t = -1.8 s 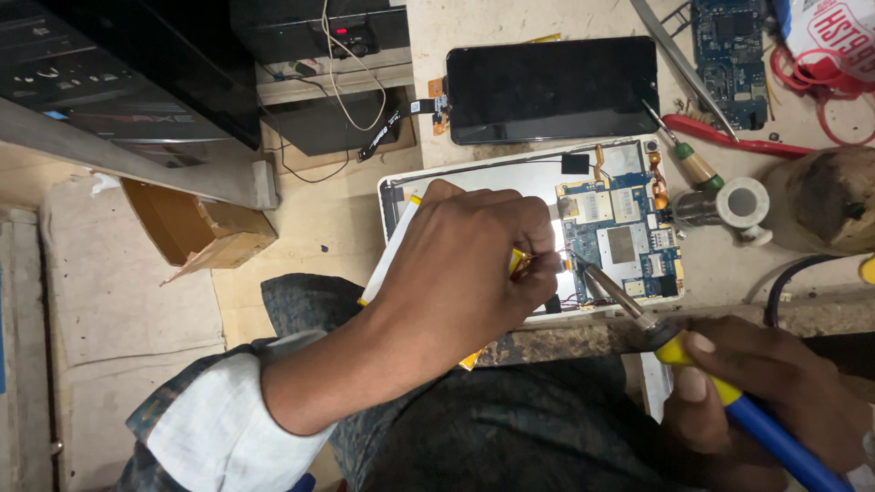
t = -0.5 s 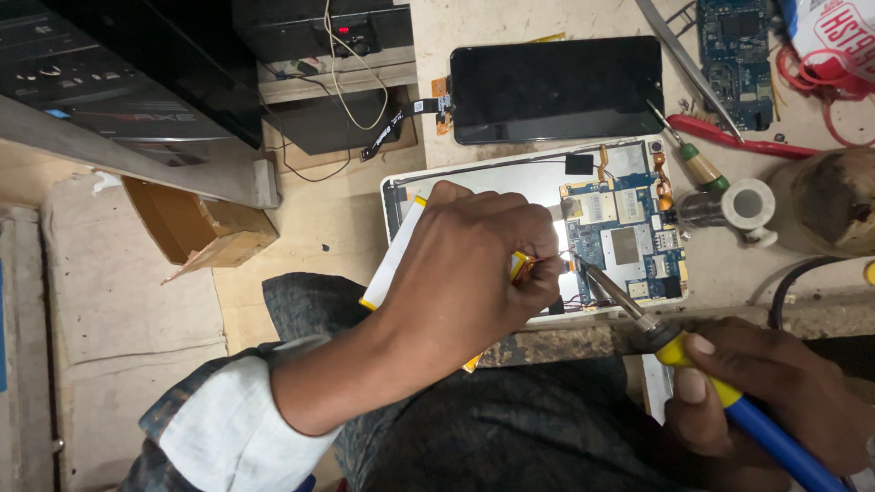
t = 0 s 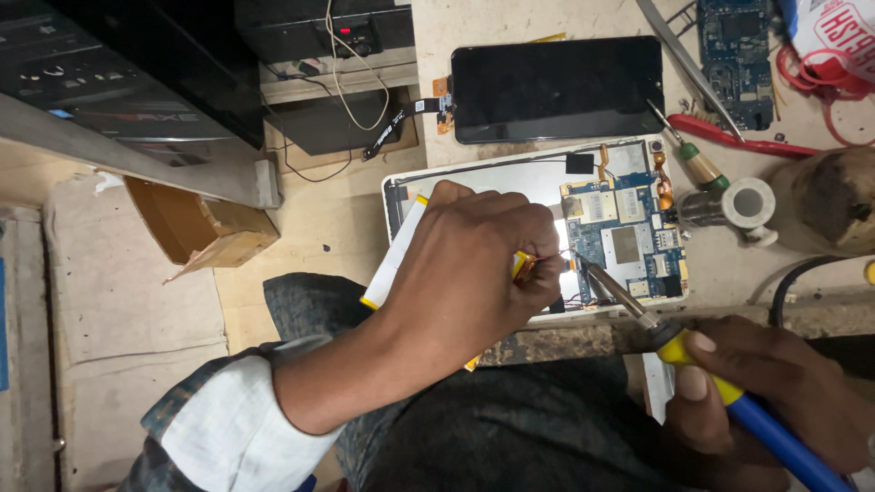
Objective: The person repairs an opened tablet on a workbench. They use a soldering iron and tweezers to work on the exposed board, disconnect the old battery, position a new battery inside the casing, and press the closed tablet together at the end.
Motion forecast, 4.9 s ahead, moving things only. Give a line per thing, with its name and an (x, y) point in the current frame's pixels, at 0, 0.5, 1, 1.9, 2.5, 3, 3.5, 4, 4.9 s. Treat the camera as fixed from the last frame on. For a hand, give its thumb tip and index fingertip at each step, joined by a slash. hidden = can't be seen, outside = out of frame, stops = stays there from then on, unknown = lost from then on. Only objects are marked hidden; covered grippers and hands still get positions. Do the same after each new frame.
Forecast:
left hand: (539, 279)/(535, 273) (541, 279)/(536, 273) (541, 279)/(536, 276) (541, 280)/(537, 277) (540, 282)/(536, 276) (540, 281)/(534, 275) (549, 274)/(541, 268) (552, 275)/(544, 268) (556, 268)/(538, 270)
right hand: (684, 364)/(701, 344) (679, 370)/(701, 343) (679, 366)/(701, 343) (679, 363)/(694, 344) (685, 370)/(707, 341) (708, 372)/(727, 353) (709, 370)/(728, 363) (710, 362)/(721, 351) (672, 359)/(692, 342)

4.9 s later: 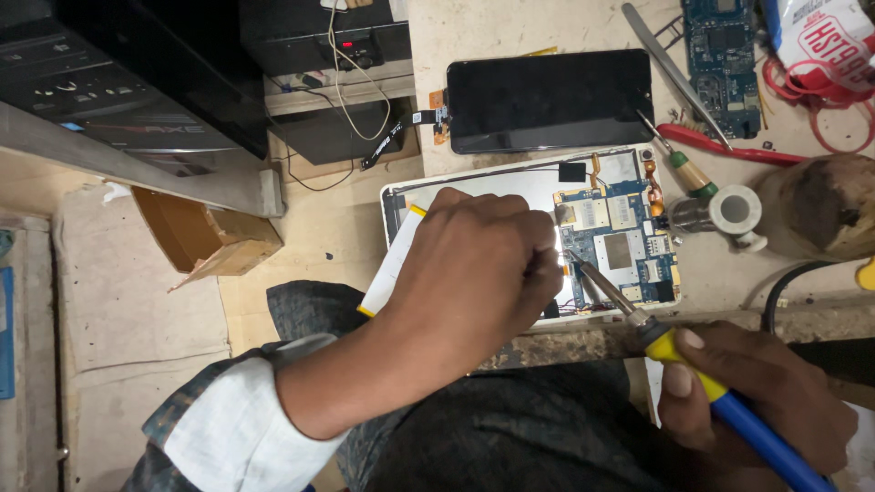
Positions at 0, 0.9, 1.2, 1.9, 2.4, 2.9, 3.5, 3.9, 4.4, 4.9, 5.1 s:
right hand: (668, 362)/(688, 345) (668, 375)/(685, 342) (662, 374)/(681, 344) (661, 362)/(680, 347) (654, 365)/(668, 369) (659, 360)/(680, 348) (657, 360)/(676, 355) (657, 362)/(669, 367) (656, 361)/(676, 345) stops

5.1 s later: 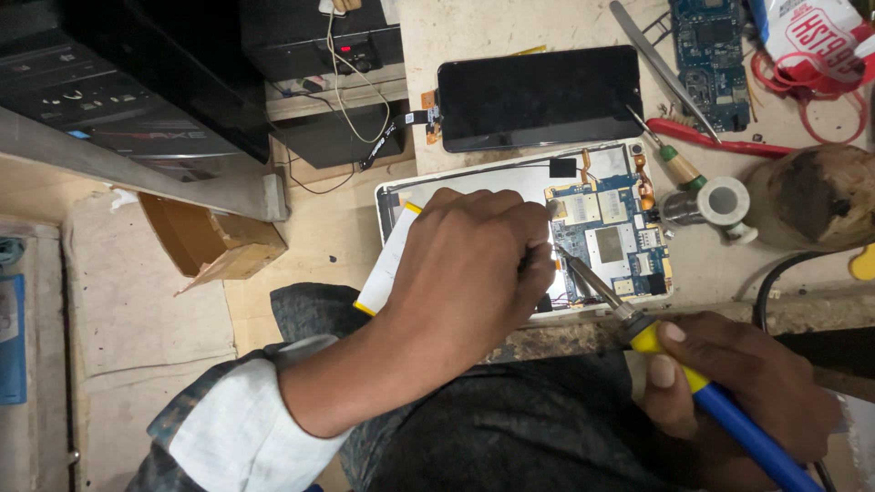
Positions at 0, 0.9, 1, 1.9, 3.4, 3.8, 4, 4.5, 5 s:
blue and yellow soldering iron: (678, 365) (676, 364) (676, 364) (676, 363) (711, 352) (814, 306) outside hidden hidden
white battery with yellow edges: (388, 261) (389, 262) (389, 261) (390, 261) (385, 258) (443, 277) stops
left hand: (542, 259)/(528, 257) (540, 257)/(527, 258) (540, 257)/(526, 259) (544, 260)/(529, 258) (534, 257)/(531, 250) (503, 267)/(507, 250) (397, 321)/(399, 308) (295, 315)/(277, 268) (326, 309)/(326, 254)
right hand: (650, 353)/(670, 336) (647, 347)/(668, 335) (646, 346)/(667, 338) (646, 356)/(668, 339) (710, 332)/(706, 325) (809, 363)/(792, 337) outside unknown

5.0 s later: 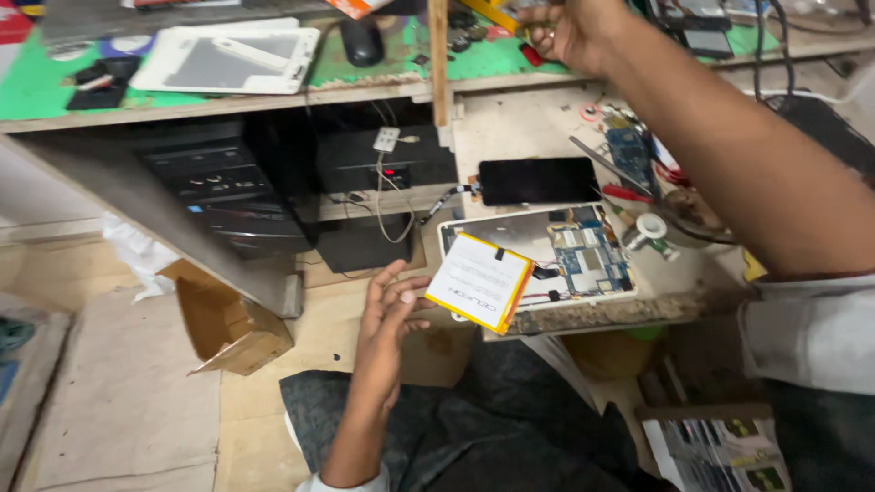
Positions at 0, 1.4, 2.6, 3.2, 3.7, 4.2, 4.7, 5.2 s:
white battery with yellow edges: (480, 282) (480, 282) (506, 247) (520, 238) (523, 242) stops
left hand: (408, 293)/(403, 263) (454, 471)/(459, 462) (465, 233)/(469, 252) (486, 208)/(483, 227) (489, 207)/(483, 226) (492, 210)/(480, 221) (496, 215)/(485, 214) (494, 223)/(491, 212)
right hand: outside (724, 336)/(738, 306) (590, 268)/(588, 225) (567, 280)/(558, 238) (581, 281)/(567, 265) (585, 290)/(568, 268) (591, 292)/(570, 268) (583, 284)/(573, 268)

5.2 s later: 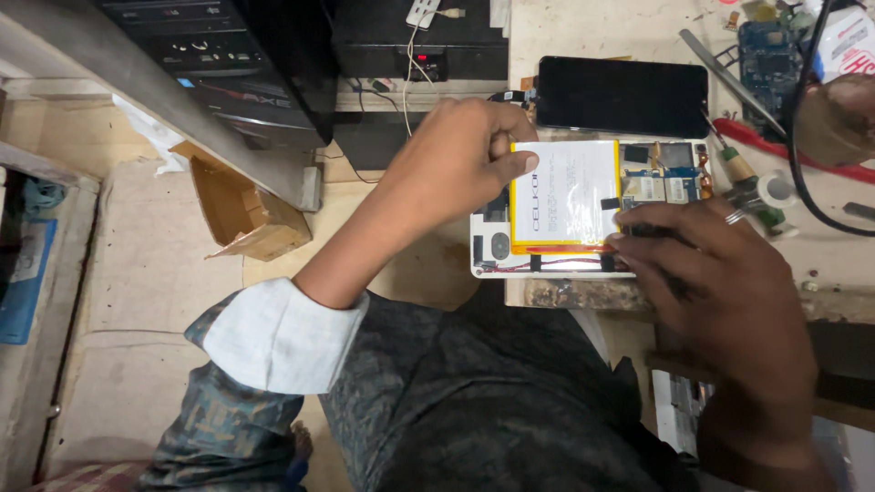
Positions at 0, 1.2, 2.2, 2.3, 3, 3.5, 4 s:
white battery with yellow edges: (565, 197) (561, 194) (580, 195) (586, 199) (269, 389) (139, 412) (175, 413)
opened white tablet with exposed circuit board: (591, 209) (591, 209) (590, 208) (592, 210) (339, 289) (199, 329) (219, 348)
left hand: (527, 162)/(526, 145) (484, 151)/(464, 127) (531, 215)/(544, 194) (534, 218)/(546, 187) (311, 427)/(289, 361) (174, 453)/(174, 408) (161, 414)/(169, 392)
right hand: (629, 262)/(621, 241) (617, 281)/(616, 240) (586, 312)/(622, 233) (591, 305)/(629, 232) (399, 376)/(371, 311) (227, 334)/(215, 321) (245, 337)/(238, 333)

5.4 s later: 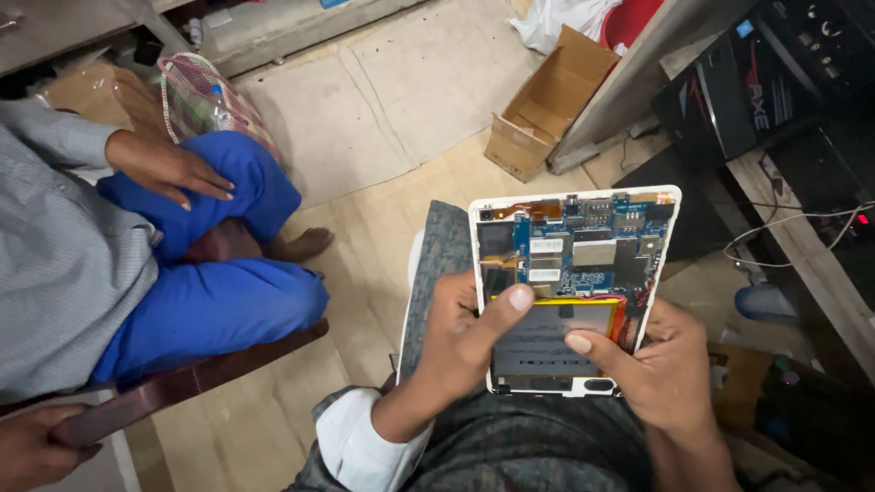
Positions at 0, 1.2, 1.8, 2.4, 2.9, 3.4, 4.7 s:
white battery with yellow edges: (554, 340) (548, 334) (542, 291) (511, 280) (490, 294) (491, 295) (497, 317)
opened white tablet with exposed circuit board: (571, 290) (555, 292) (552, 252) (509, 247) (479, 244) (477, 243) (490, 258)
left hand: (527, 295)/(550, 285) (523, 285)/(538, 283) (517, 245)/(521, 239) (492, 247)/(498, 230) (470, 261)/(478, 245) (470, 262)/(479, 246) (482, 289)/(493, 272)
right hand: (576, 335)/(581, 309) (570, 329)/(568, 296) (569, 275)/(570, 251) (569, 251)/(566, 225) outside outside (552, 455)/(519, 407)

